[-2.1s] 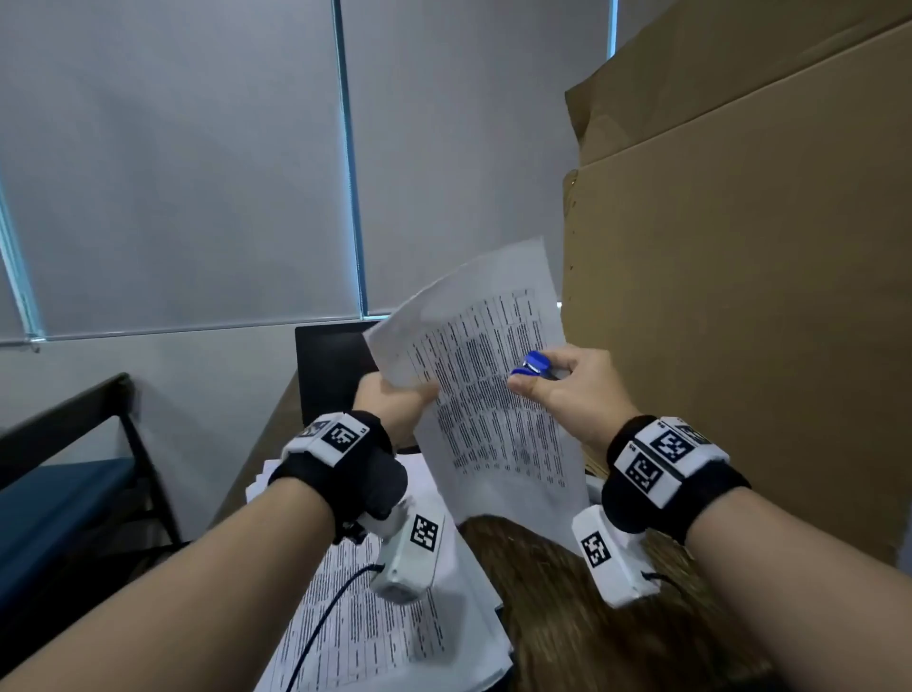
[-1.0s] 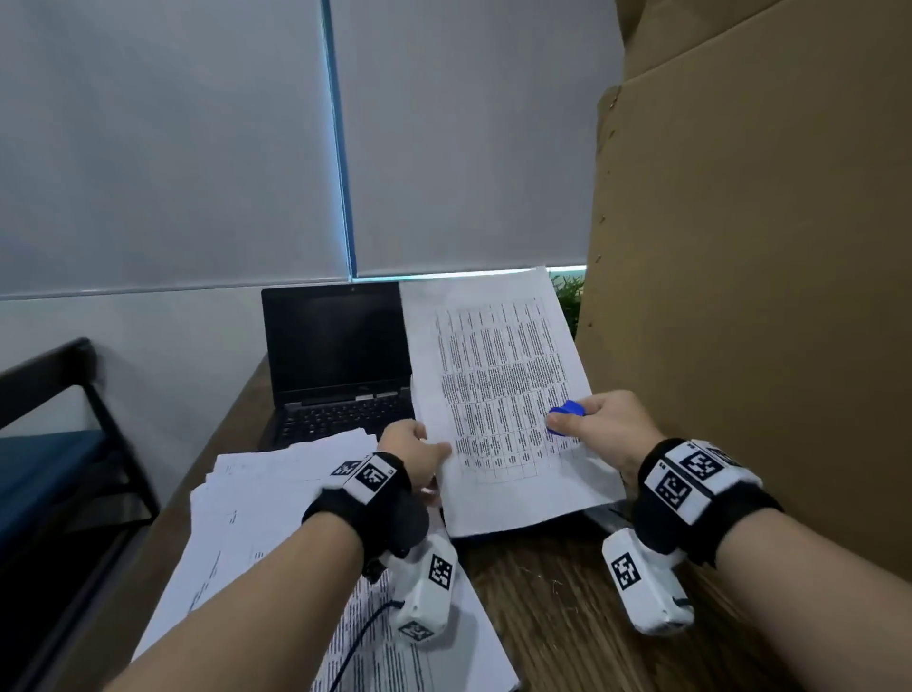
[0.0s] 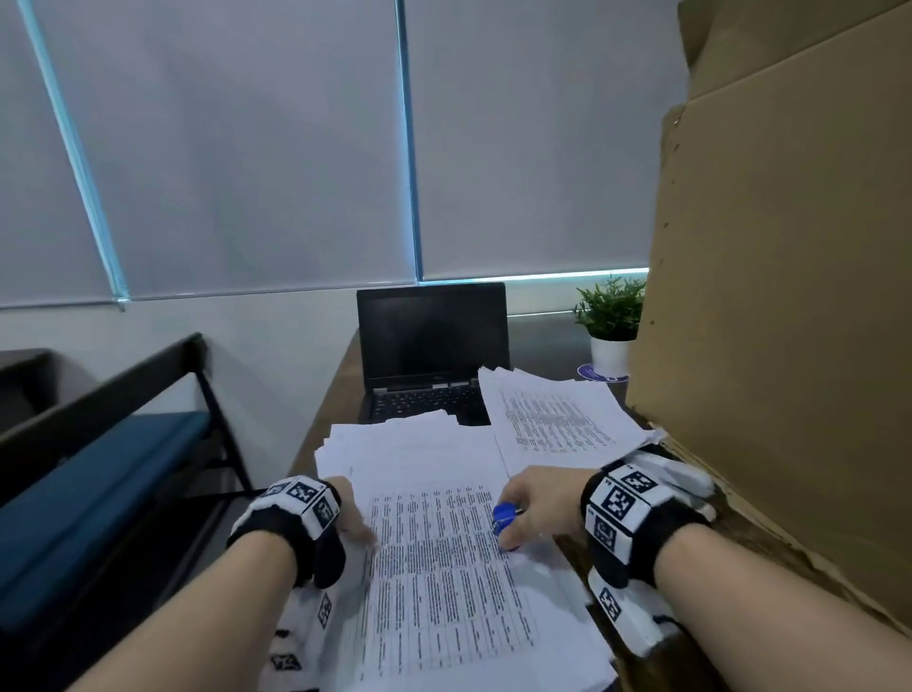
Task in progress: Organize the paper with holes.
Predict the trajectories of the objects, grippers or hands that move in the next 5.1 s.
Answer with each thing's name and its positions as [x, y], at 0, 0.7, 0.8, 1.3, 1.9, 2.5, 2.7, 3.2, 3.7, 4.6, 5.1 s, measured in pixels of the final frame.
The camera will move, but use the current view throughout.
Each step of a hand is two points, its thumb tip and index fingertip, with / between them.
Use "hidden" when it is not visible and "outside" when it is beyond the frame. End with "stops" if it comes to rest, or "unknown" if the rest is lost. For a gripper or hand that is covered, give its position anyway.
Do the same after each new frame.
blue staple remover: [503, 519] [479, 537] [477, 536] [479, 537] [486, 536] [410, 403] [411, 407] [418, 416] [419, 417] [435, 423] [427, 429]
printed paper sheets: [439, 564] [439, 564] [426, 558] [428, 556] [435, 552] [403, 580] [409, 589] [432, 595] [433, 599] [433, 600] [438, 608]
left hand: [380, 535]/[345, 532] [382, 489]/[362, 470] [375, 458]/[369, 459] [378, 440]/[374, 429] [388, 455]/[402, 442] [351, 412]/[373, 415] [362, 413]/[385, 420] [383, 417]/[404, 432] [409, 393]/[410, 434] [396, 417]/[408, 433] [396, 424]/[408, 440]
right hand: [496, 546]/[510, 533] [471, 560]/[494, 534] [468, 557]/[493, 530] [476, 559]/[484, 526] [484, 560]/[485, 525] [396, 419]/[402, 393] [401, 419]/[412, 413] [405, 419]/[415, 401] [414, 423]/[414, 402] [420, 426]/[428, 406] [420, 438]/[421, 419]

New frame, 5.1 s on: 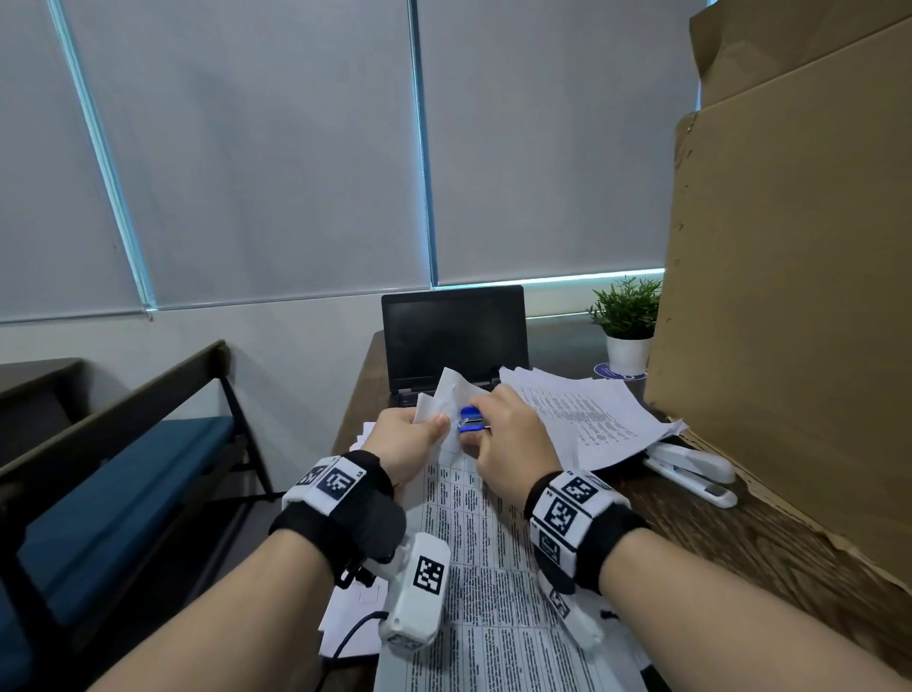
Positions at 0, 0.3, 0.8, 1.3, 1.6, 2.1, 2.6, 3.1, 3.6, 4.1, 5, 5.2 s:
blue staple remover: [472, 419] [479, 417] [564, 461] [626, 521] [555, 466] [474, 447] [469, 439] [467, 444] [474, 433] [484, 434] [482, 430] [503, 447]
printed paper sheets: [487, 582] [478, 580] [470, 590] [492, 600] [494, 594] [474, 595] [476, 596] [477, 597] [485, 595] [475, 593] [463, 589] [475, 591]
left hand: [444, 414]/[454, 429] [438, 417]/[446, 427] [433, 424]/[436, 446] [443, 459]/[433, 456] [449, 458]/[433, 442] [441, 457]/[435, 443] [450, 445]/[440, 429] [443, 445]/[448, 449] [458, 429]/[456, 440] [453, 423]/[456, 431] [440, 422]/[434, 442] [436, 445]/[438, 444]
right hand: [465, 428]/[465, 411] [467, 420]/[466, 421] [556, 467]/[569, 471] [623, 538]/[634, 503] [546, 486]/[555, 473] [464, 455]/[477, 451] [459, 445]/[465, 437] [460, 447]/[470, 438] [470, 444]/[468, 428] [479, 432]/[470, 440] [482, 426]/[475, 436] [502, 449]/[504, 456]

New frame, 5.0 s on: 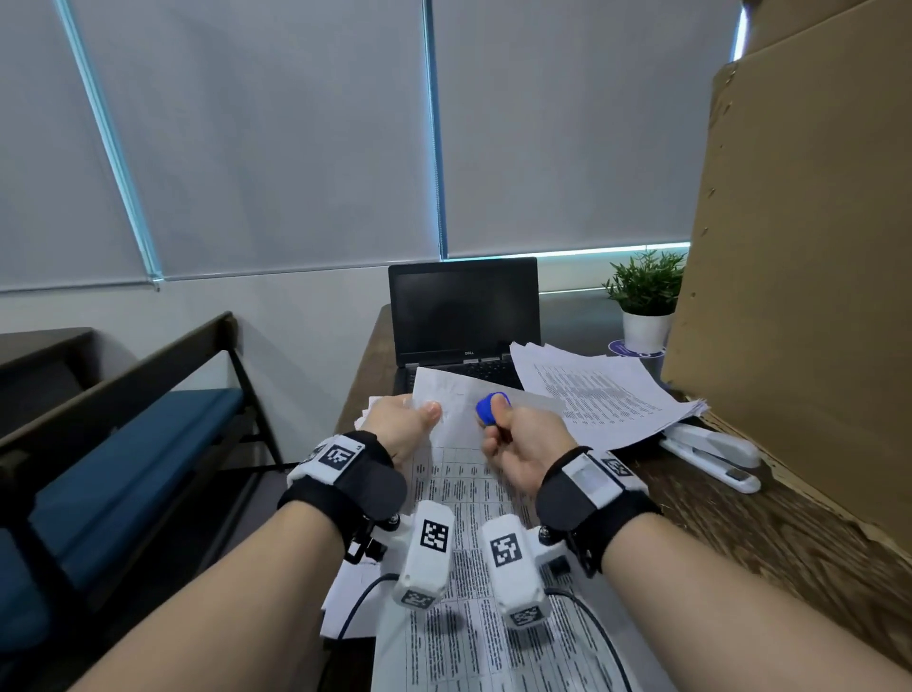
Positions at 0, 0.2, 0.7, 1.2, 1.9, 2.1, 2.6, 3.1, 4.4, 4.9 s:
blue staple remover: [490, 408] [512, 426] [640, 503] [585, 440] [563, 308] [545, 351] [582, 433] [658, 389] [548, 491] [473, 422]
printed paper sheets: [467, 571] [480, 574] [507, 581] [507, 571] [482, 392] [486, 414] [525, 396] [599, 404] stops
left hand: [446, 399]/[439, 420] [441, 422]/[443, 421] [435, 423]/[437, 429] [435, 409]/[443, 402] [391, 305]/[392, 315] [403, 321]/[406, 338] [456, 427]/[455, 429] [541, 404]/[548, 415] [449, 468]/[431, 465] [438, 465]/[443, 452]
right hand: [491, 403]/[483, 414] [511, 428]/[513, 436] [636, 507]/[654, 494] [570, 445]/[594, 452] [554, 318]/[558, 290] [535, 354]/[537, 335] [568, 435]/[590, 443] [643, 400]/[661, 405] [543, 505]/[556, 497] [461, 433]/[478, 436]

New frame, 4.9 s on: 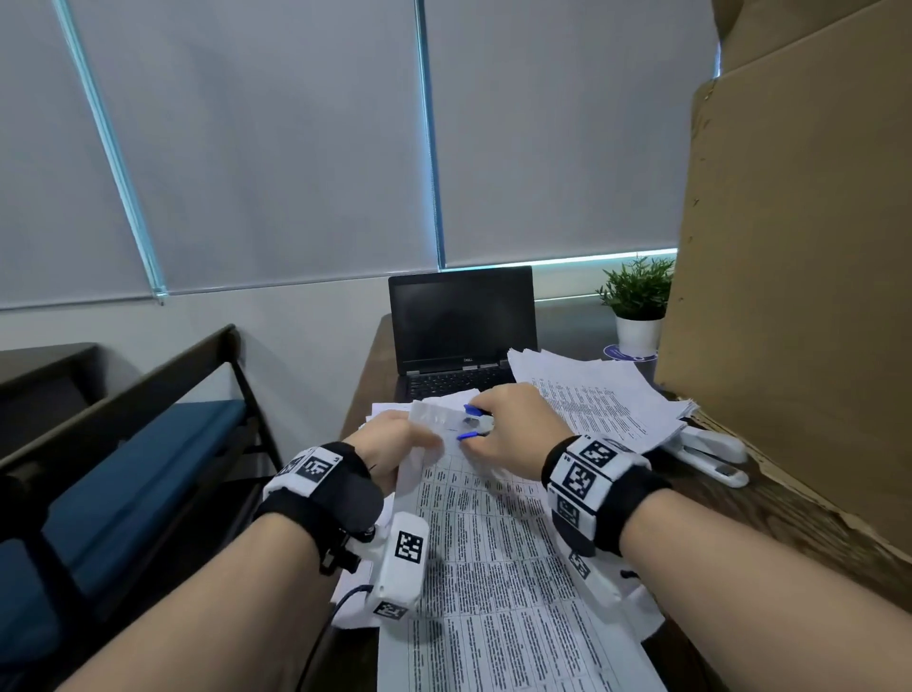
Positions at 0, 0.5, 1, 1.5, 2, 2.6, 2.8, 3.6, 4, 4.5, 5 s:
blue staple remover: [473, 422] [458, 420] [457, 411] [477, 408] [566, 448] [649, 487] [640, 473] [623, 459] [574, 460] [579, 383] [626, 404]
printed paper sheets: [492, 578] [494, 576] [493, 580] [485, 575] [501, 576] [500, 565] [499, 567] [483, 542] [487, 522] [519, 418] [577, 383]
left hand: [441, 463]/[445, 451] [442, 416]/[454, 430] [454, 401]/[452, 425] [442, 414]/[452, 424] [441, 412]/[437, 429] [443, 413]/[450, 428] [441, 408]/[448, 429] [422, 391]/[422, 396] [408, 382]/[405, 392] [454, 462]/[439, 469] [527, 414]/[522, 422]
right hand: [462, 433]/[478, 435] [448, 428]/[466, 429] [451, 418]/[456, 406] [474, 411]/[472, 404] [564, 451]/[569, 455] [644, 514]/[663, 505] [631, 471]/[657, 492] [614, 475]/[628, 457] [566, 460]/[563, 450] [574, 387]/[570, 376] [614, 408]/[628, 414]

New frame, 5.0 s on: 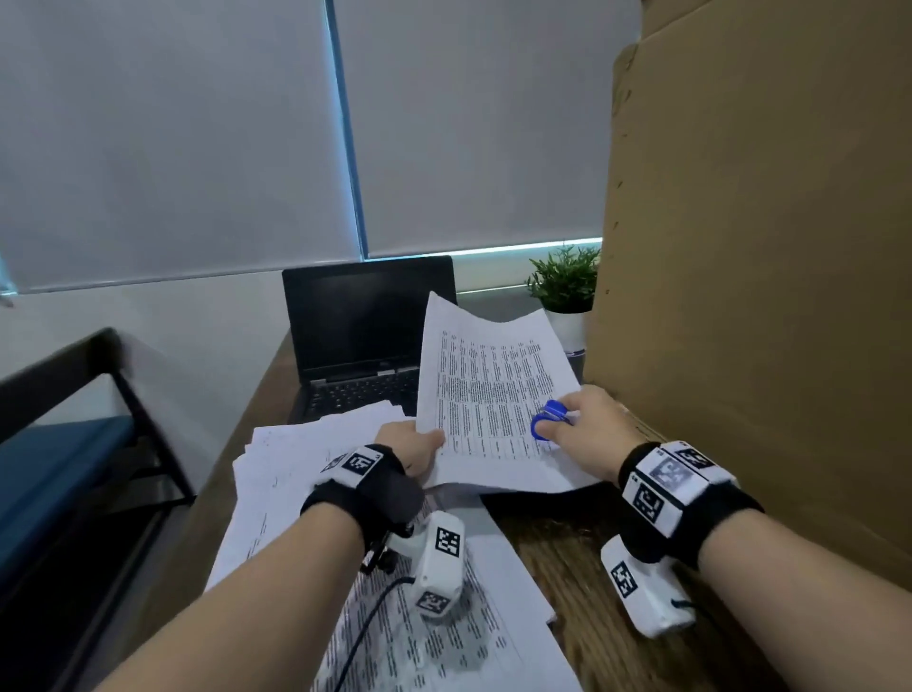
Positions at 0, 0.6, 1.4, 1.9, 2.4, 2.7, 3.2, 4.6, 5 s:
blue staple remover: [550, 418] [536, 442] [417, 545] [418, 543] [421, 544] [382, 472] [296, 416] [357, 420] [376, 432]
printed paper sheets: [496, 395] [521, 416] stops
printed paper sheets: [428, 621] [428, 621] [393, 561] [393, 560] [398, 560] [381, 564] [359, 577] [388, 586] [383, 589]
left hand: [441, 433]/[437, 443] [415, 458]/[420, 459] [298, 515]/[264, 494] [300, 477]/[293, 474] [331, 486]/[338, 457] [282, 490]/[300, 458] [256, 451]/[278, 440] [312, 415]/[329, 442] [337, 426]/[343, 449]
right hand: [537, 423]/[553, 429] [522, 452]/[536, 435] [413, 564]/[425, 535] [415, 560]/[428, 528] [419, 559]/[424, 523] [364, 491]/[385, 471] [278, 435]/[301, 413] [348, 423]/[353, 411] [377, 429]/[353, 442]

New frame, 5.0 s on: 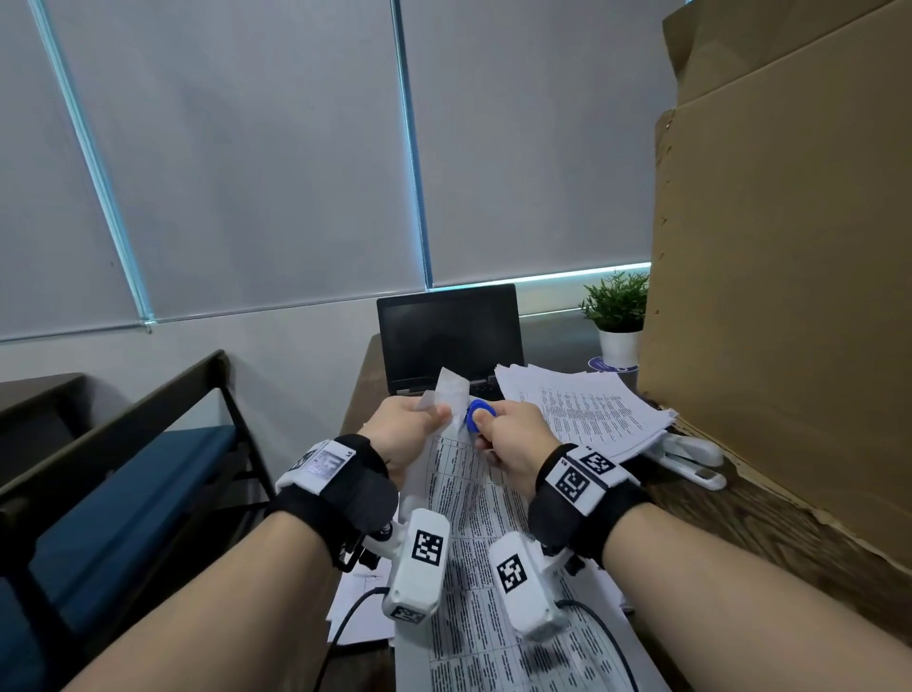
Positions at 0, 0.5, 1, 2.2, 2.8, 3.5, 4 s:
blue staple remover: [479, 414] [574, 454] [619, 487] [467, 425] [494, 427] [603, 463] [649, 516]
printed paper sheets: [473, 549] [499, 566] [505, 570] [500, 576] [505, 577] [505, 585] [513, 590]
left hand: [455, 406]/[457, 424] [464, 406]/[470, 426] [466, 425]/[460, 445] [449, 407]/[455, 431] [468, 413]/[469, 442] [435, 429]/[435, 456] [453, 473]/[446, 467]
right hand: [479, 412]/[462, 420] [580, 454]/[593, 464] [625, 494]/[630, 480] [461, 434]/[466, 419] [487, 429]/[483, 431] [608, 468]/[624, 469] [653, 524]/[658, 506]

